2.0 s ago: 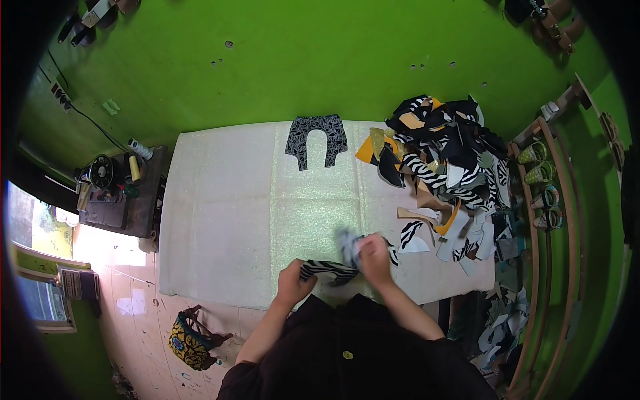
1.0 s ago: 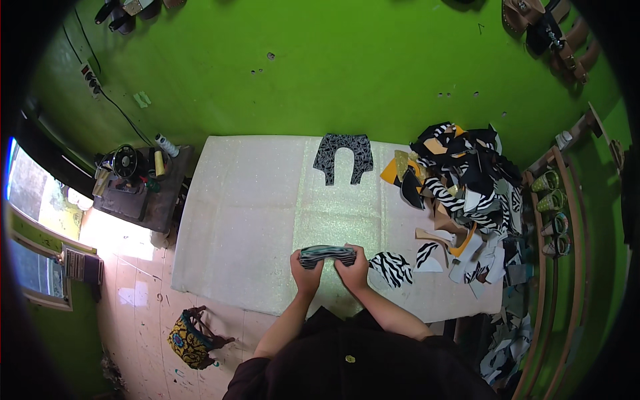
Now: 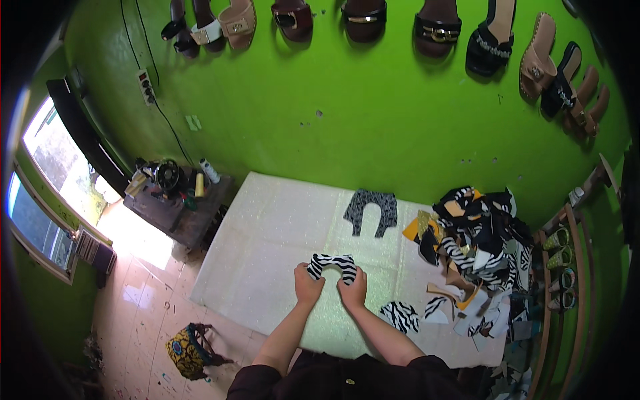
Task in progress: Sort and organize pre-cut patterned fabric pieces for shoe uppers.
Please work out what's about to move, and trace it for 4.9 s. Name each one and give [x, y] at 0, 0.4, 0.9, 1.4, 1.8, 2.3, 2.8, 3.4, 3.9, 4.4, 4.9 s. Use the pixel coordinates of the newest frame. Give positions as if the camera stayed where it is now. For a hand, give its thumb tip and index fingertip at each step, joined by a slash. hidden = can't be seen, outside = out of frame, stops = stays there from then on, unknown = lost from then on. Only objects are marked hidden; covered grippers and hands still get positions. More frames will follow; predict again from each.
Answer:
stack of zebra-print U-shaped fabric pieces: [332, 262] [324, 213] [329, 193] [329, 192] [330, 191] [330, 191] [330, 191] [330, 191] [330, 191] [330, 191] hidden
zebra-print U-shaped fabric piece: [457, 256] [457, 256] [457, 256] [457, 256] [457, 256] [457, 256] [457, 301] [430, 313] [375, 283] [324, 234] [332, 195]
left hand: [322, 279]/[306, 265] [312, 229]/[299, 212] [320, 211]/[307, 196] [310, 222]/[316, 214] [308, 224]/[309, 211] [355, 288]/[356, 276] [432, 302]/[437, 291] [421, 317]/[420, 304] [371, 293]/[363, 274] [316, 253]/[305, 228] [320, 208]/[317, 191]
right hand: [342, 280]/[356, 267] [327, 233]/[349, 223] [334, 212]/[352, 204] [331, 222]/[340, 212] [332, 228]/[341, 218] [479, 288]/[486, 281] [475, 310]/[473, 297] [453, 323]/[447, 317] [397, 304]/[393, 295] [334, 256]/[330, 253] [342, 215]/[344, 214]

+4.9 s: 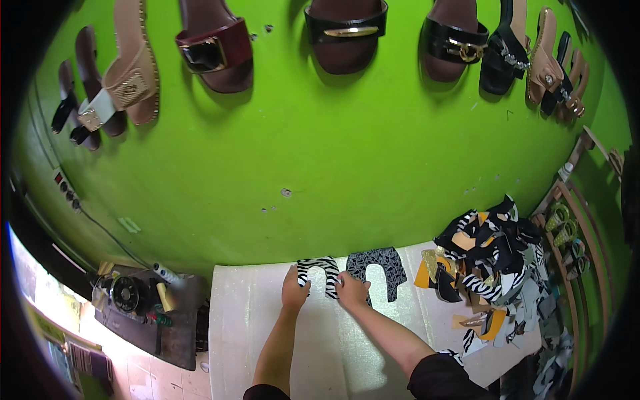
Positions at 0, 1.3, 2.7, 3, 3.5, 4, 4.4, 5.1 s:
zebra-print U-shaped fabric piece: hidden [461, 312] [318, 282] [319, 265] [317, 263] [321, 262] stops
left hand: [311, 282]/[300, 265] [375, 357]/[375, 347] [309, 295]/[305, 287] [307, 284]/[296, 264] [299, 276]/[291, 266] [309, 286]/[303, 269] [319, 345]/[314, 338] [461, 347]/[463, 339]
right hand: [338, 283]/[340, 281] [467, 320]/[467, 309] [339, 317]/[339, 311] [339, 285]/[347, 278] [333, 287]/[339, 276] [326, 292]/[339, 273] [397, 332]/[405, 318] [518, 318]/[521, 312]

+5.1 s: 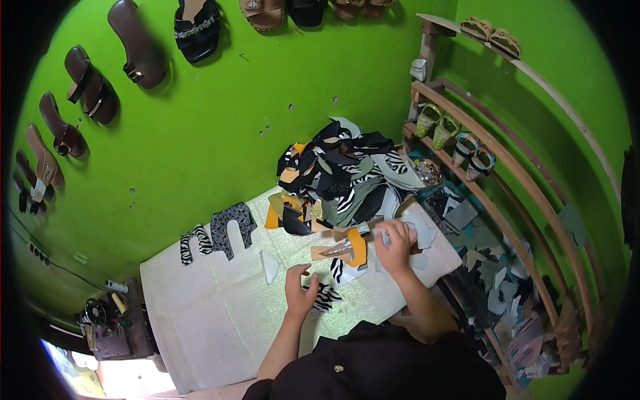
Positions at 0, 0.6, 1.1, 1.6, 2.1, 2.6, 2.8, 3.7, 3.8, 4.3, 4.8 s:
zebra-print U-shaped fabric piece: hidden hidden [394, 210] [397, 198] [337, 253] [268, 271] [209, 280] [201, 233] [200, 232] stops
left hand: [315, 276]/[308, 266] [329, 227]/[323, 215] [349, 219]/[346, 208] [367, 218]/[345, 191] [313, 256]/[294, 240] [253, 293]/[224, 281] [226, 291]/[202, 284] [205, 252]/[194, 245] [203, 250]/[193, 244] [206, 293]/[198, 284] [285, 272]/[277, 260]
right hand: [380, 235]/[378, 227] [380, 196]/[376, 193] [391, 217]/[386, 204] [393, 202]/[401, 198] [358, 265]/[364, 260] [280, 279]/[279, 271] [228, 283]/[226, 276] [215, 245]/[220, 235] [211, 248]/[217, 234] [291, 281]/[291, 271] [389, 227]/[404, 222]

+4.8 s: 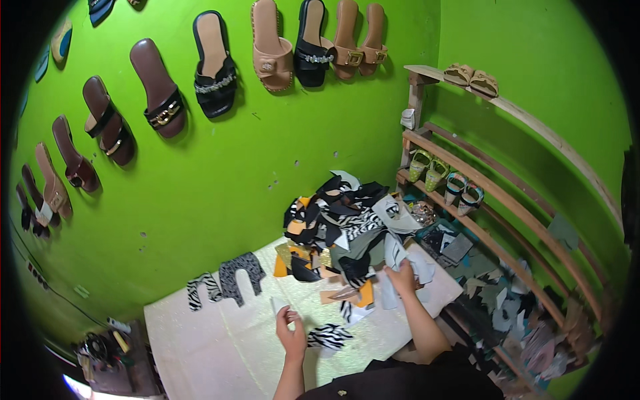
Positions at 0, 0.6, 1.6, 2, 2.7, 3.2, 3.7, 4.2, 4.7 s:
light grey fabric piece: [394, 252] [384, 260] [384, 281] [384, 281] [384, 281] [384, 281] hidden hidden hidden
zebra-print U-shaped fabric pieces: [362, 226] [362, 226] [363, 223] [365, 231] [374, 256] [375, 256] [367, 274] [348, 298] [263, 333]
left hand: [295, 318]/[287, 307] [381, 270]/[377, 279] [373, 246]/[364, 234] [363, 250]/[363, 245] [353, 273]/[361, 251] [351, 280]/[356, 257] [369, 298]/[362, 275] [348, 315]/[303, 298] [262, 349]/[256, 347]
right hand: [387, 268]/[401, 262] [378, 292]/[380, 282] [379, 241]/[379, 221] [394, 228]/[391, 222] [392, 257]/[381, 253] [399, 267]/[387, 251] [371, 283]/[366, 282] [371, 295]/[362, 287] [285, 334]/[283, 320]

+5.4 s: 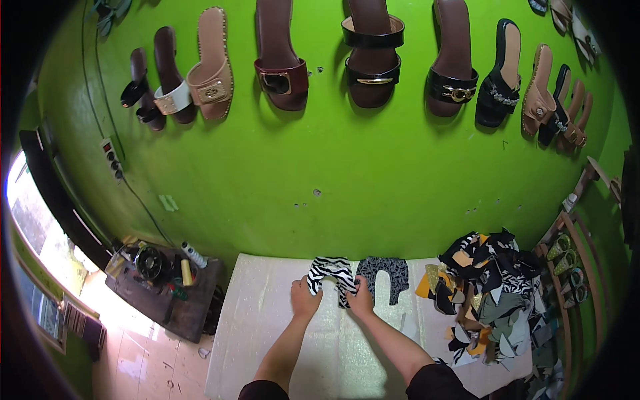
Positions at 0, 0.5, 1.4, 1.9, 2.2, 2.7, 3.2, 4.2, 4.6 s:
bunch of zebra-print fabric pieces: [516, 287] [516, 287] [516, 287] [516, 287] [516, 287] [516, 287] [500, 286] [512, 300] [503, 323]
left hand: [320, 291]/[307, 277] [324, 289]/[306, 272] [327, 283]/[310, 270] [326, 282]/[311, 269] [311, 320]/[303, 309] [419, 336]/[422, 325] [489, 319]/[492, 309] [497, 318]/[507, 305] [486, 349]/[491, 324]
right hand: [346, 292]/[357, 278] [341, 290]/[352, 276] [342, 289]/[355, 274] [335, 283]/[342, 268] [361, 326]/[364, 313] [507, 300]/[507, 298] [510, 296]/[506, 281] [517, 323]/[516, 315] [509, 349]/[508, 342]

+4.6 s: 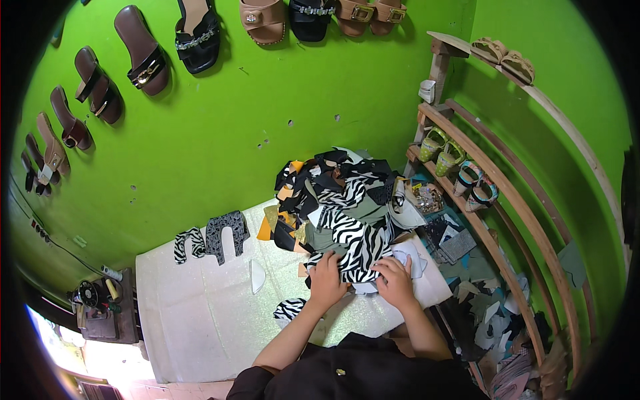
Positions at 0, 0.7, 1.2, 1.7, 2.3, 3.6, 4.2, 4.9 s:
bunch of zebra-print fabric pieces: [355, 250] [352, 248] [349, 248] [346, 252] [331, 284] [256, 299] [235, 334] [231, 320]
left hand: [349, 282]/[340, 253] [360, 281]/[351, 267] [359, 269]/[354, 264] [316, 275]/[317, 268] [334, 283]/[320, 270] [282, 323]/[263, 313] [237, 337]/[222, 309] [229, 332]/[227, 325]
right hand: [380, 278]/[374, 270] [371, 257]/[383, 242] [363, 261]/[375, 246] [369, 267]/[380, 252] [335, 294]/[343, 281] [282, 309]/[278, 310] [241, 336]/[248, 333] [242, 324]/[245, 320]

